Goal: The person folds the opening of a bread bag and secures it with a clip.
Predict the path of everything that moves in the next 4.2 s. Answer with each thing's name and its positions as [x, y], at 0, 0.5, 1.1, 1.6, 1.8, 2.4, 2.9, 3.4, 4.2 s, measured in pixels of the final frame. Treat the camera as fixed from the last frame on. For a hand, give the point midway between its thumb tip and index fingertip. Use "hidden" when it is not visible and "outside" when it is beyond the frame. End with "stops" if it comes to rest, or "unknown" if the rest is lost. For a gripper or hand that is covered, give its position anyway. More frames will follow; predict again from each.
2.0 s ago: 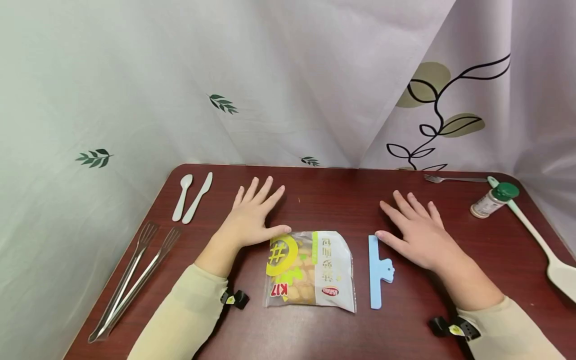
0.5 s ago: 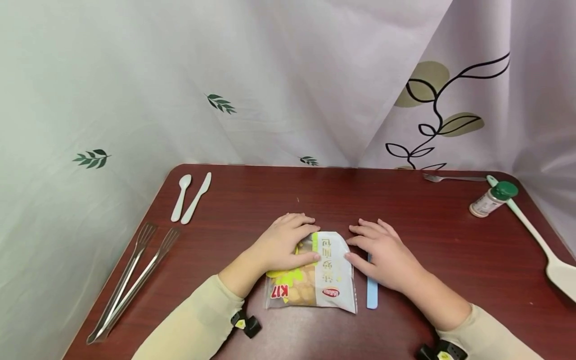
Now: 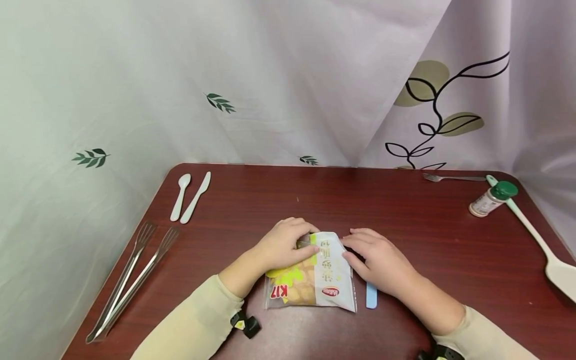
left hand: [315, 244] [319, 237] [316, 239] [320, 243] [321, 248] stops
right hand: [339, 251] [336, 251] [336, 260] [337, 261] [337, 261] [337, 262] [338, 264] [338, 264] [343, 267]

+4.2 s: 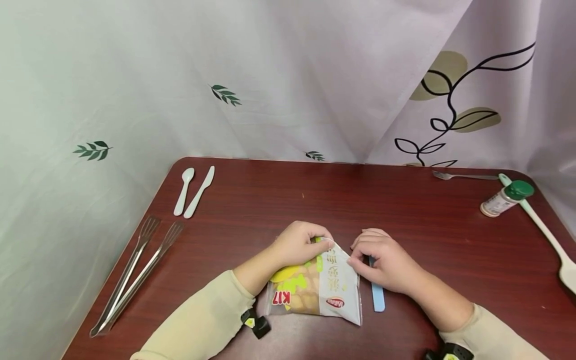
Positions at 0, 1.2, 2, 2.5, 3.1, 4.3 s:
light blue bag clip: [378, 274] [382, 271] [372, 238] [376, 219] [374, 237] [370, 262]
right hand: [350, 267] [379, 257] [375, 234] [380, 221] [374, 231] [365, 254]

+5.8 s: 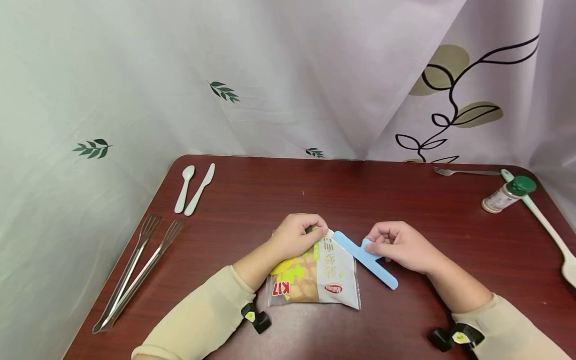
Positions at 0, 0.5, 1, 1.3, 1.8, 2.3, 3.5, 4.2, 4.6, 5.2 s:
yellow and white bread bag: [314, 268] [313, 268] [312, 268] [313, 269] [316, 271] [322, 279] stops
left hand: [323, 233] [325, 235] [312, 243] [314, 243] [318, 245] [321, 252] [325, 250] [322, 250] [323, 243] [324, 243]

